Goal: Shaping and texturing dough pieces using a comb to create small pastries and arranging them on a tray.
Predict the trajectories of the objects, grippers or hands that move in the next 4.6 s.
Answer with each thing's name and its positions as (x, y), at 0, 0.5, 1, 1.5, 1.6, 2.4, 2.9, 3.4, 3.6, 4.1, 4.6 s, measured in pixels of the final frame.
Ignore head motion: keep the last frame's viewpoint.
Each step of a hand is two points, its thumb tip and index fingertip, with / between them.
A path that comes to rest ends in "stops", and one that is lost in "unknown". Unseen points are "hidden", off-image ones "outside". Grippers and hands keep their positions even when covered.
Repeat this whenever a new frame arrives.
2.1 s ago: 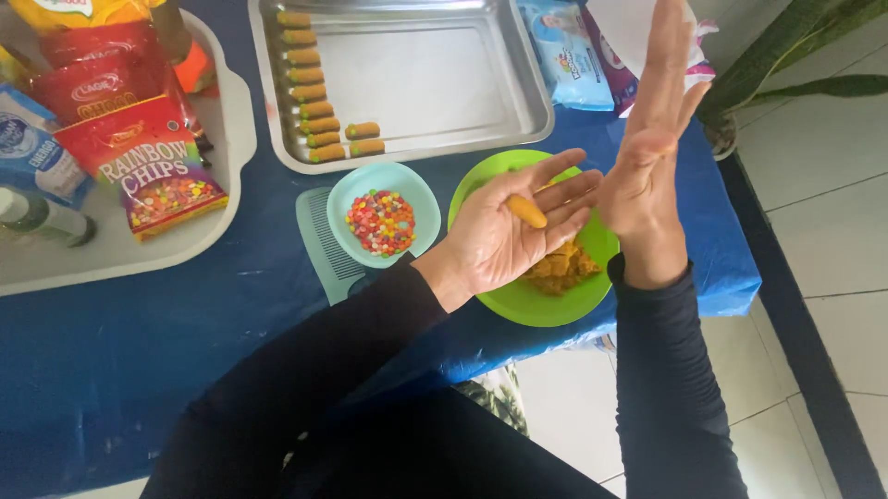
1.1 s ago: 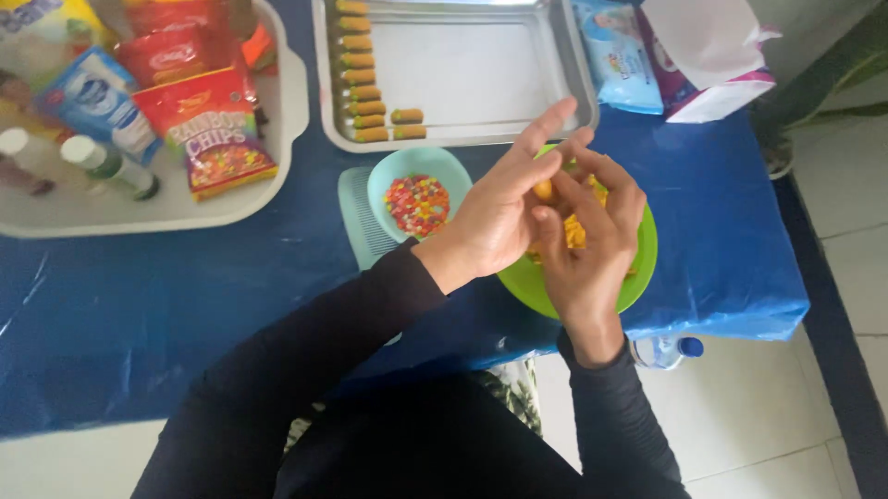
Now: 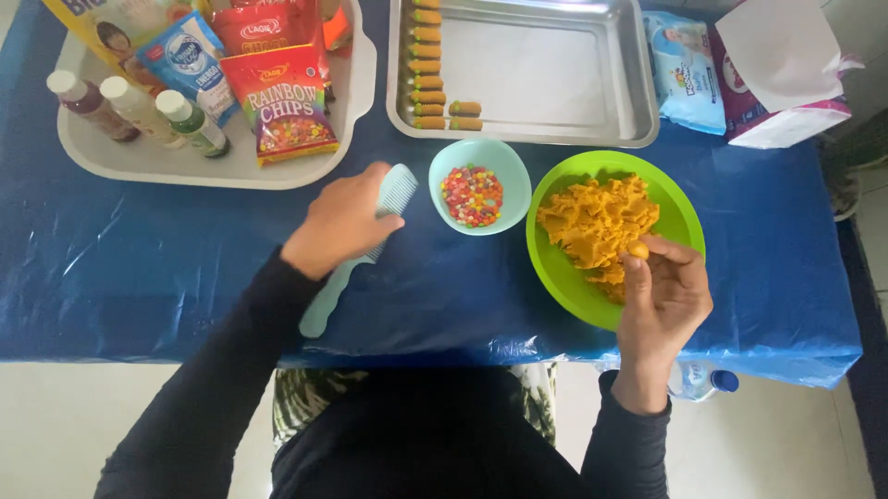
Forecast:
mint green plastic comb: (355, 249) (556, 213) (588, 218) (557, 187) (560, 196) (592, 249) (592, 239) (564, 241) (444, 199) (371, 237) (371, 237)
small orange dough piece: (637, 251) (686, 211) (605, 199) (602, 206) (602, 207) (598, 219) (595, 211) (588, 208) (571, 208) (464, 194) (383, 196)
left hand: (402, 223)/(384, 180) (523, 154)/(544, 147) (585, 187)/(592, 178) (559, 180)/(590, 189) (563, 178)/(603, 194) (579, 205)/(601, 213) (568, 182)/(584, 198) (550, 182)/(558, 189) (450, 142)/(444, 116) (369, 125)/(407, 88) (343, 126)/(426, 133)
right hand: (638, 252)/(648, 246) (683, 220)/(693, 209) (614, 195)/(617, 174) (558, 165)/(576, 97) (570, 161)/(593, 90) (612, 147)/(604, 125) (625, 194)/(634, 173) (592, 225)/(602, 204) (572, 218)/(582, 201) (468, 206)/(473, 187) (395, 215)/(391, 171)

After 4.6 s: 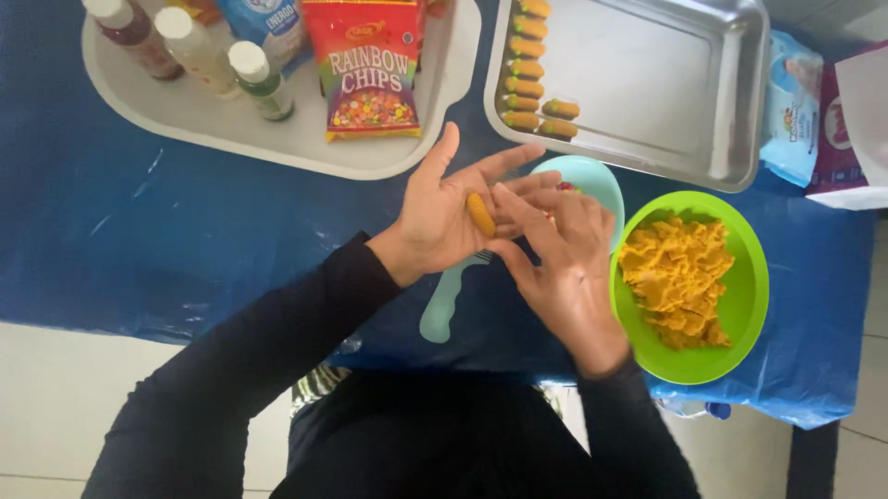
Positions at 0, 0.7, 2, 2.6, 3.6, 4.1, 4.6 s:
small orange dough piece: (480, 213) (480, 218) (476, 201) (480, 213) (487, 247) (487, 252) (473, 218)
left hand: (453, 124)/(544, 151) (461, 127)/(550, 159) (461, 130)/(539, 145) (471, 137)/(554, 160) (499, 167)/(564, 222) (506, 173)/(563, 243) (490, 178)/(546, 168)
right hand: (491, 239)/(501, 192) (485, 231)/(487, 189) (562, 253)/(562, 252) (566, 250)/(574, 253) (512, 230)/(513, 237) (505, 229)/(516, 235) (597, 198)/(606, 198)

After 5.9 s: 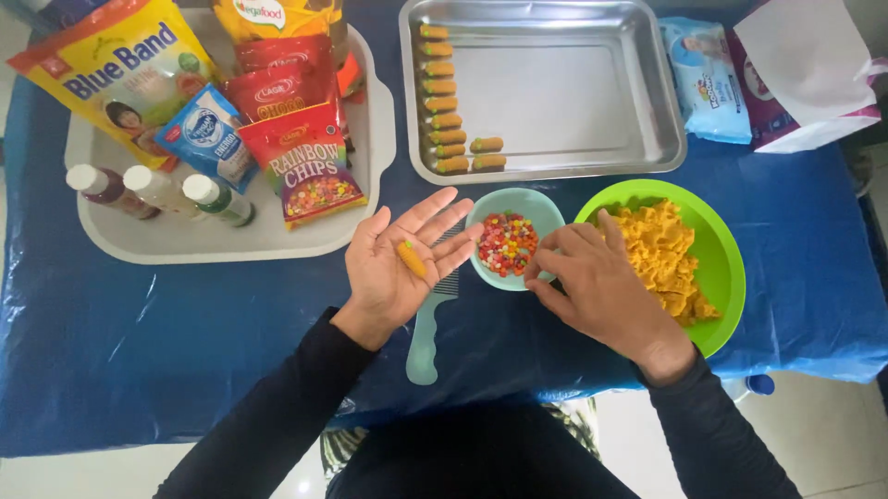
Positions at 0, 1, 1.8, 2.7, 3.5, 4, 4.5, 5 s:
small orange dough piece: (412, 259) (453, 133) (497, 173) (597, 153) (617, 137) (625, 134) (508, 94) (474, 108)
left hand: (388, 208)/(451, 191) (418, 79)/(528, 53) (406, 139)/(549, 73) (500, 99)/(591, 113) (558, 158)/(580, 97) (549, 171)/(561, 135) (359, 34)/outside (295, 54)/outside
right hand: (529, 282)/(535, 279) (465, 155)/(464, 153) (476, 175)/(488, 165) (568, 159)/(573, 147) (560, 157)/(575, 143) (553, 175)/(580, 133) (512, 113)/(515, 108) (483, 121)/(489, 123)

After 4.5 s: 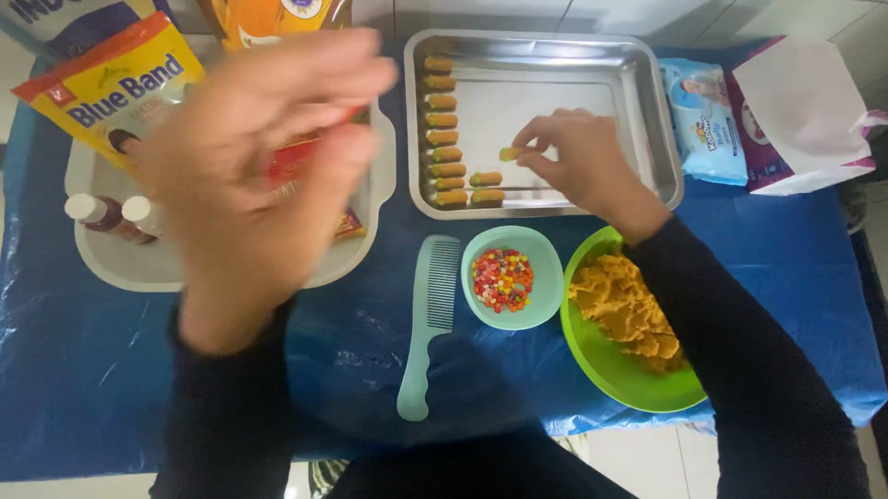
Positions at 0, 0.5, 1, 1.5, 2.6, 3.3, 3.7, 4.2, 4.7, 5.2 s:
small orange dough piece: (515, 152) (483, 159) (481, 161) (485, 162) hidden (525, 188) stops
small orange dough piece: hidden hidden hidden hidden hidden hidden hidden (726, 328) (702, 317) (673, 304)
left hand: (374, 122)/(358, 50) (310, 138)/(273, 72) (301, 140)/(277, 85) (304, 158)/(290, 106) (692, 368)/(714, 311) (685, 351)/(711, 321) (692, 352)/(709, 321) (731, 318)/(738, 276) (681, 234)/(757, 259) (673, 228)/(765, 242)
right hand: (517, 155)/(520, 150) (487, 157)/(493, 159) (484, 155)/(485, 161) (496, 151)/(485, 155) (698, 314)/(704, 304) (692, 345)/(702, 321) (668, 354)/(691, 323) (735, 338)/(741, 307) (684, 354)/(679, 309) (668, 371)/(675, 305)

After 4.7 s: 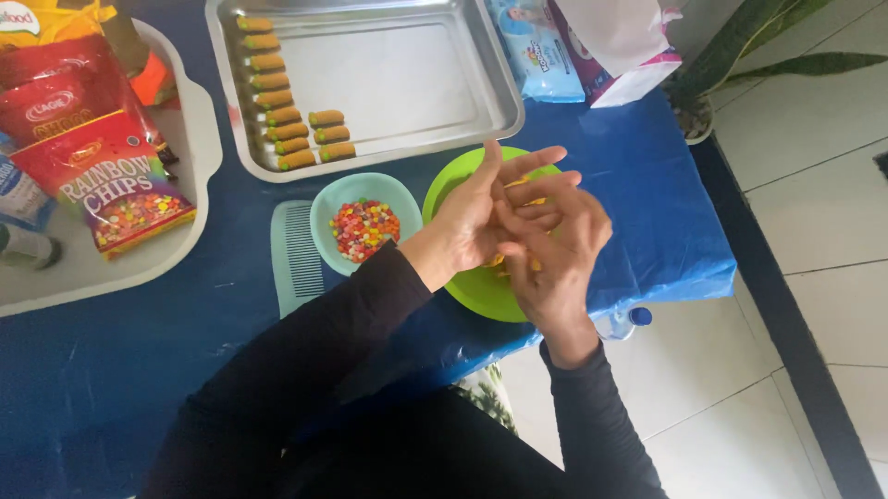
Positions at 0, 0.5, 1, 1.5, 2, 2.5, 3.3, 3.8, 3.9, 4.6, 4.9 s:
small orange dough piece: (526, 214) (488, 204) (500, 217) hidden hidden hidden hidden (488, 195) (493, 201) (541, 205) (532, 212)
left hand: (489, 138)/(559, 148) (466, 129)/(550, 126) (480, 135)/(559, 144) (502, 153)/(577, 162) (463, 147)/(555, 143) (450, 144)/(557, 138) (456, 145)/(544, 137) (450, 118)/(542, 120) (468, 123)/(552, 126) (544, 218)/(571, 183) (551, 229)/(570, 201)
right hand: (502, 247)/(502, 210) (491, 266)/(495, 206) (500, 226)/(512, 206) (510, 277)/(479, 143) (514, 215)/(500, 91) (553, 185)/(527, 53) (449, 204)/(462, 87) (489, 218)/(508, 187) (507, 203)/(512, 195) (550, 213)/(562, 201) (541, 217)/(551, 213)

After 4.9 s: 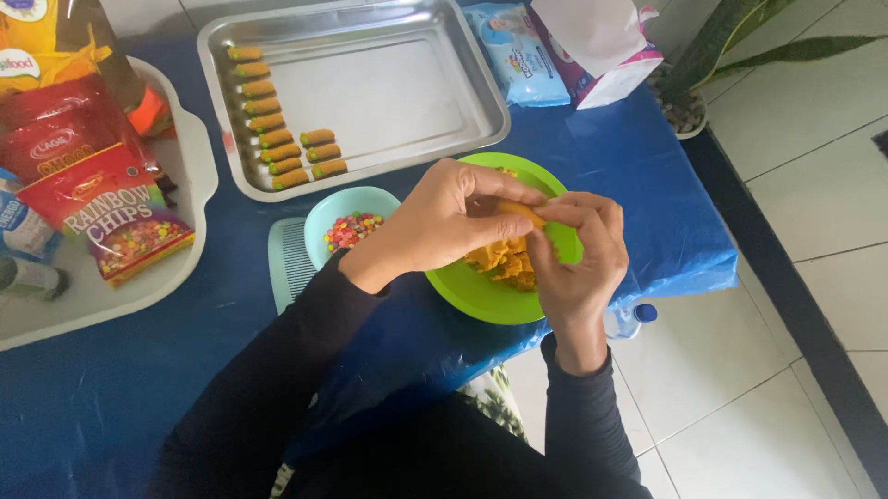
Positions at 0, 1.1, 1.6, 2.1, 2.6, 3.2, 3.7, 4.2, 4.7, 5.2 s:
small orange dough piece: (519, 213) (511, 215) (533, 224) (524, 218) (542, 222) hidden hidden (484, 220) (470, 218) (456, 215)
left hand: (537, 229)/(555, 200) (538, 235)/(556, 213) (535, 230)/(554, 214) (541, 232)/(562, 199) (531, 216)/(556, 180) (452, 217)/(506, 157) (424, 172)/(514, 137) (425, 152)/(520, 167) (431, 147)/(518, 141) (442, 145)/(495, 122)
right hand: (530, 219)/(540, 214) (526, 225)/(530, 215) (533, 226)/(539, 215) (542, 230)/(539, 205) (530, 230)/(538, 209) (481, 246)/(479, 116) (444, 315)/(405, 161) (487, 170)/(454, 38) (436, 235)/(411, 80) (579, 243)/(528, 96)

